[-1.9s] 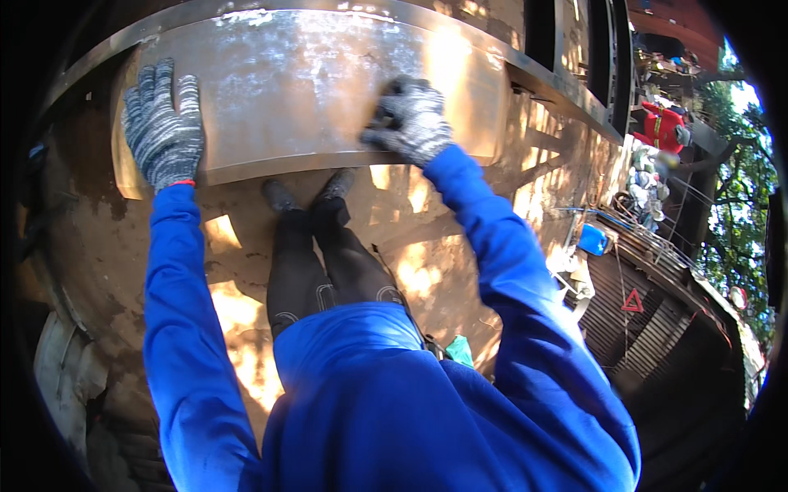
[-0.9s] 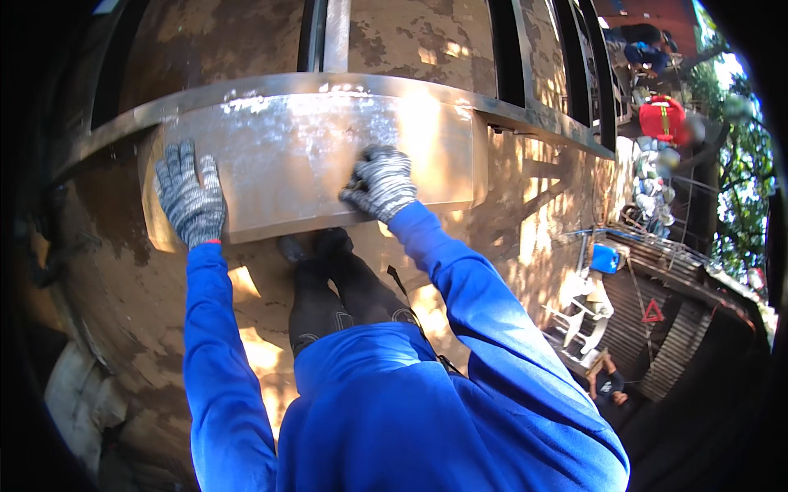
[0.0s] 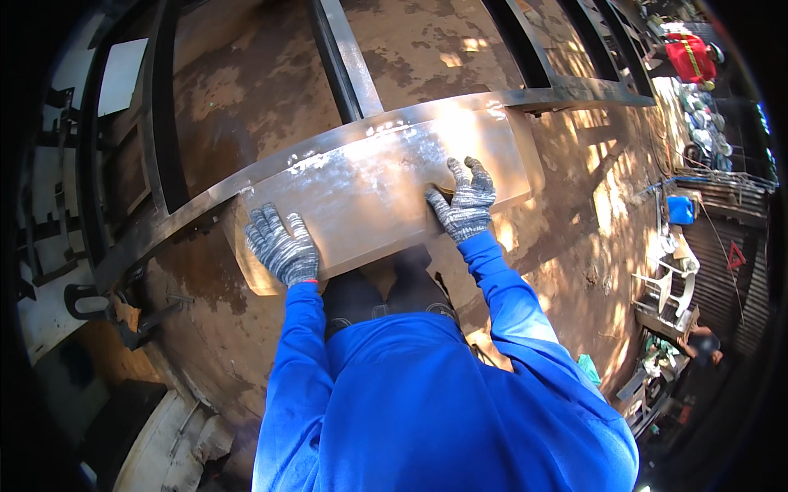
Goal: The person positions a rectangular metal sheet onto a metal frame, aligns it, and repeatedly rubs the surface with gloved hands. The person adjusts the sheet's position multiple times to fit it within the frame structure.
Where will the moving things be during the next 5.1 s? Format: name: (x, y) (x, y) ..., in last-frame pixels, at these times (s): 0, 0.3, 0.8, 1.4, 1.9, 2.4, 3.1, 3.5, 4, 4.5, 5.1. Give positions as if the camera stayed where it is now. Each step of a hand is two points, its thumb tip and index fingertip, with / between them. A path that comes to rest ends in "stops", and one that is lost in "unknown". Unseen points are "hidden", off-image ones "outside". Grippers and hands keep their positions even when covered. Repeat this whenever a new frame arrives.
small tan piece of sandpaper: (445, 192) (436, 195) (431, 163) (454, 228) (419, 188) (468, 165) (398, 204) (398, 194) (383, 206) (381, 205) (389, 205)
right hand: (430, 191)/(448, 164) (432, 198)/(436, 183) (449, 145)/(449, 130) (487, 218)/(492, 201) (413, 190)/(413, 175) (467, 168)/(469, 151) (384, 220)/(396, 193) (393, 194)/(398, 170) (390, 173)/(398, 185) (385, 197)/(386, 204) (396, 201)/(398, 204)

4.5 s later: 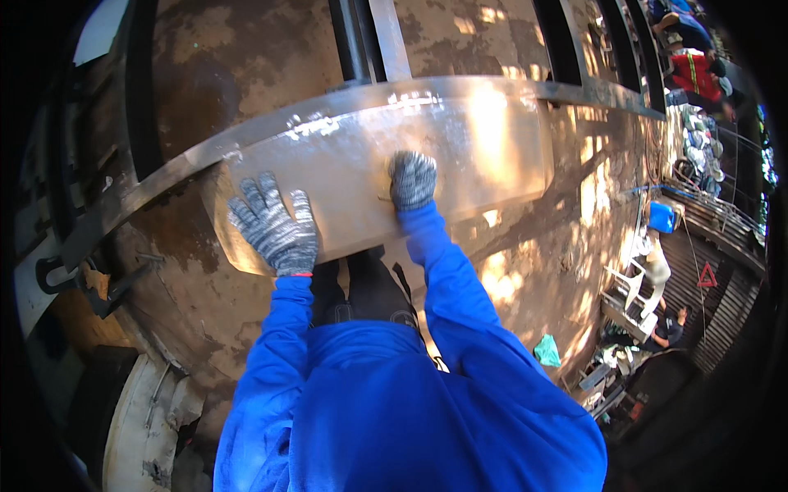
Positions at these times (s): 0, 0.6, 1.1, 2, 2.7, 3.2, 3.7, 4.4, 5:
small tan piece of sandpaper: (388, 180) (397, 180) (409, 218) (408, 157) (386, 135) (372, 121) (400, 122) (396, 115) (389, 117)
left hand: (298, 196)/(267, 176) (284, 102)/(276, 68) (330, 42)/(344, 30) (339, 61)/(347, 53) (356, 97)/(335, 102) (386, 145)/(375, 111) (378, 148)/(371, 109) (367, 136)/(359, 99) unknown
right hand: (395, 172)/(393, 178) (406, 178)/(407, 180) (412, 203)/(415, 193) (424, 173)/(421, 166) (366, 124)/(369, 123) (387, 91)/(384, 87) (381, 149)/(384, 132) (372, 148)/(376, 123) (368, 143)/(373, 122)

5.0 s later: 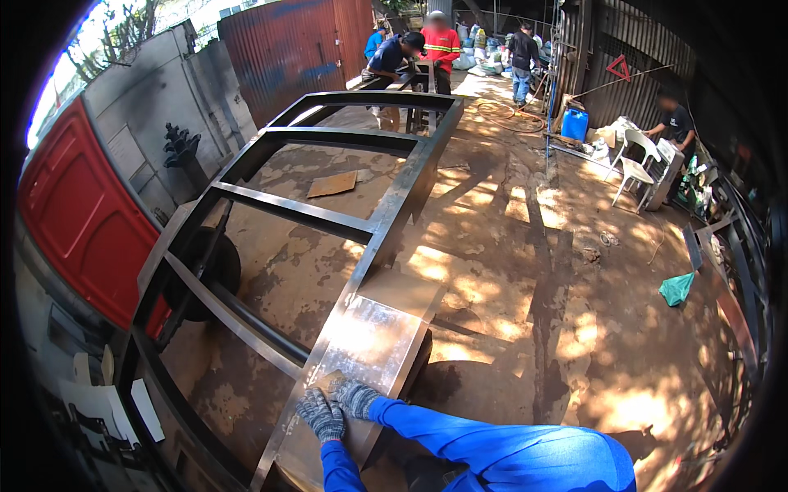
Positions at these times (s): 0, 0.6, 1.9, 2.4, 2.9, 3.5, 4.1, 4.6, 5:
small tan piece of sandpaper: (330, 383) (325, 382) (320, 385) (329, 390) (338, 394) (347, 383) (351, 384) stops
right hand: (334, 403)/(327, 392) (332, 403)/(327, 393) (409, 355)/(401, 352) (544, 358)/(542, 363) (511, 344)/(514, 346) (507, 356)/(505, 358) (505, 356)/(505, 359) stops

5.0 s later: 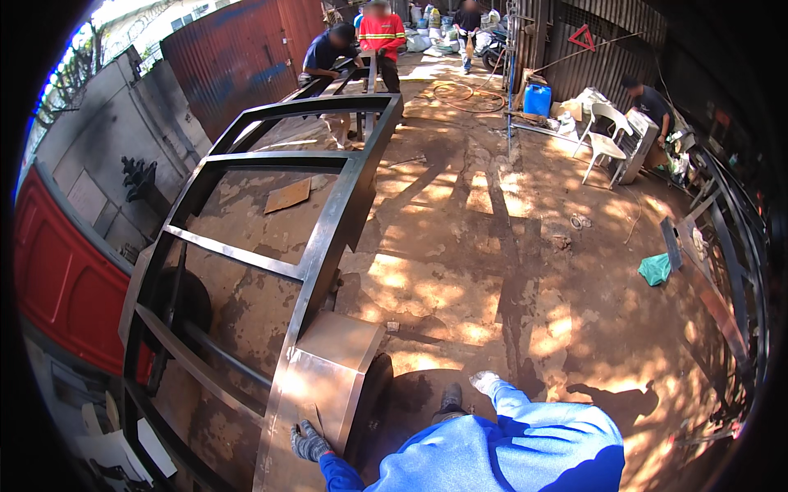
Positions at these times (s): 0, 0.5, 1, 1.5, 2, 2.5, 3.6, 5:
small tan piece of sandpaper: (318, 418) (318, 417) (319, 415) (313, 419) (317, 415) (318, 414) (338, 399) (318, 402)
left hand: (303, 423)/(294, 428) (304, 422)/(295, 428) (305, 422)/(295, 427) (299, 427)/(290, 432) (304, 423)/(295, 429) (305, 422)/(296, 427) (325, 406)/(316, 409) (307, 411)/(301, 417)
right hand: (467, 380)/(471, 378) (465, 379)/(471, 376) (467, 380)/(472, 376) (459, 383)/(465, 380) (463, 380)/(469, 377) (464, 380)/(470, 377) (487, 361)/(487, 359) (488, 377)/(490, 376)

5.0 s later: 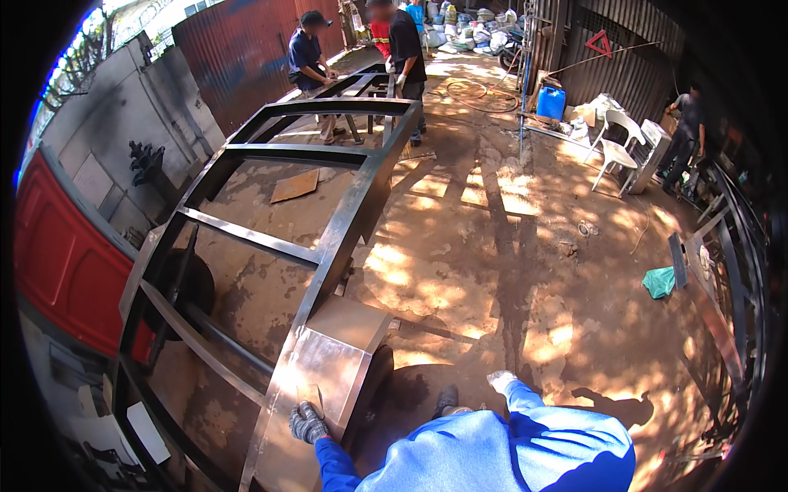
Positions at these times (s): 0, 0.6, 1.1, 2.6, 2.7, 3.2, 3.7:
small tan piece of sandpaper: (315, 395) (311, 395) (308, 399) (310, 393) (311, 392) (365, 387) (446, 394)
left hand: (304, 403)/(297, 408) (303, 403)/(296, 409) (303, 406)/(296, 411) (303, 400)/(297, 404) (304, 400)/(298, 405) (356, 398)/(360, 396) (445, 404)/(450, 399)
right hand: (485, 380)/(488, 378) (482, 388)/(484, 387) (475, 386)/(479, 385) (526, 313)/(573, 282) (544, 276)/(601, 238) (364, 407)/(355, 377) (444, 407)/(443, 381)

